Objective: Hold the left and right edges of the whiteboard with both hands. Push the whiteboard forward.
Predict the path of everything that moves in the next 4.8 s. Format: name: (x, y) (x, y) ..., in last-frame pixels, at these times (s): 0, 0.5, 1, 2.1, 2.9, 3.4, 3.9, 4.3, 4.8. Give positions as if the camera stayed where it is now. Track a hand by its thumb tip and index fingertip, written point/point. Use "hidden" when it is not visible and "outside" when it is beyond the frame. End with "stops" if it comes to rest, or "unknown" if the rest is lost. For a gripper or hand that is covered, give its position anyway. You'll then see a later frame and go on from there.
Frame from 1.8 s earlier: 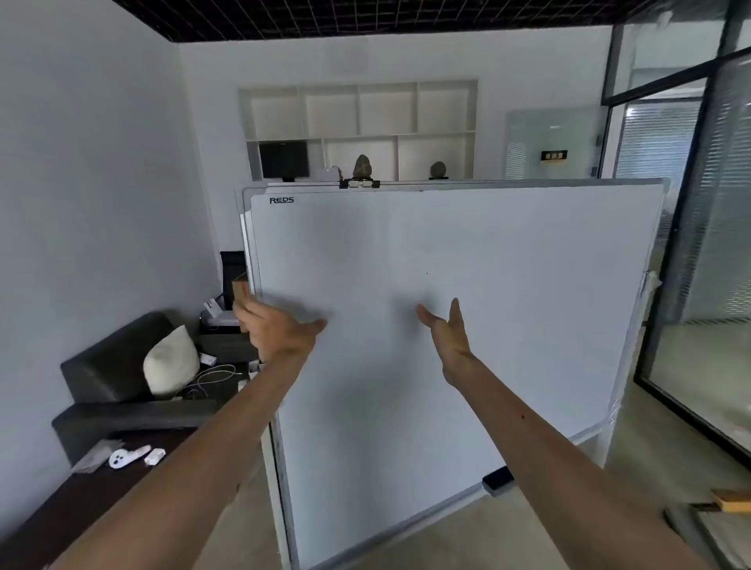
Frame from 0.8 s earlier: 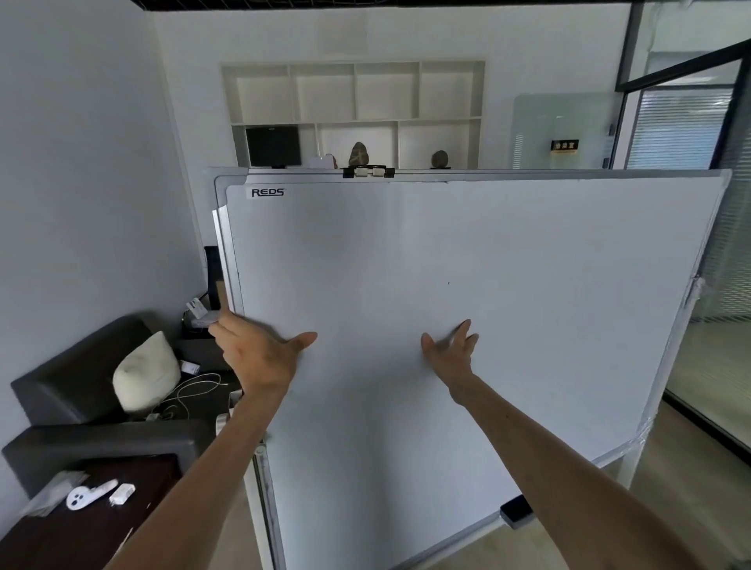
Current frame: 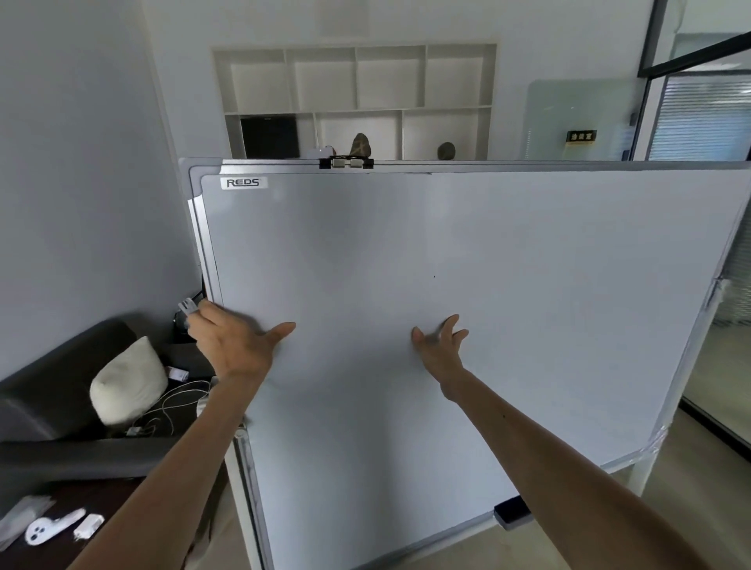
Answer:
large whiteboard on stand: (467, 353) (446, 328) (427, 306) (419, 266) (410, 247) (412, 240) (410, 235) (406, 229) (404, 224)
left hand: (293, 325)/(209, 318) (290, 304)/(218, 296) (298, 281)/(238, 279) (324, 248)/(287, 245) (337, 230)/(306, 236) (341, 229)/(314, 226) (345, 223)/(320, 219) (350, 215)/(326, 219) (353, 216)/(332, 215)
right hand: (413, 326)/(453, 315) (394, 307)/(431, 298) (388, 289)/(420, 284) (390, 256)/(413, 252) (389, 242)/(409, 238) (388, 237)/(407, 231) (389, 239)/(405, 227) (389, 237)/(403, 223) (389, 233)/(403, 219)

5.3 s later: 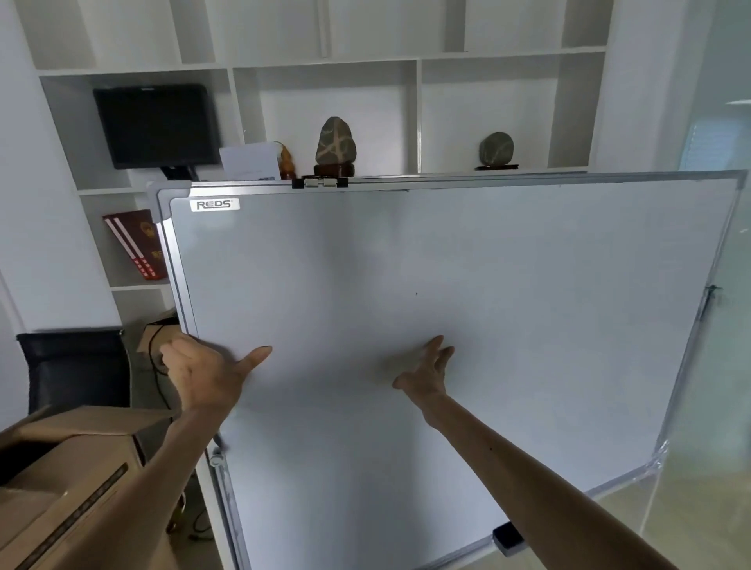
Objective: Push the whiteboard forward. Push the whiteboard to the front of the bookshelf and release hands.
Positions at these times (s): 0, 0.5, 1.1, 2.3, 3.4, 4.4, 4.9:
large whiteboard on stand: (455, 373) (445, 338) (431, 315) (421, 290) (405, 281) (399, 277) (399, 277)
left hand: (271, 342)/(197, 363) (286, 321)/(221, 320) (305, 290)/(258, 307) (321, 265)/(289, 283) (313, 260)/(283, 254) (314, 249)/(288, 253) (313, 254)/(287, 247)
right hand: (398, 386)/(436, 336) (399, 355)/(430, 312) (395, 330)/(422, 295) (386, 300)/(414, 276) (372, 288)/(398, 268) stops

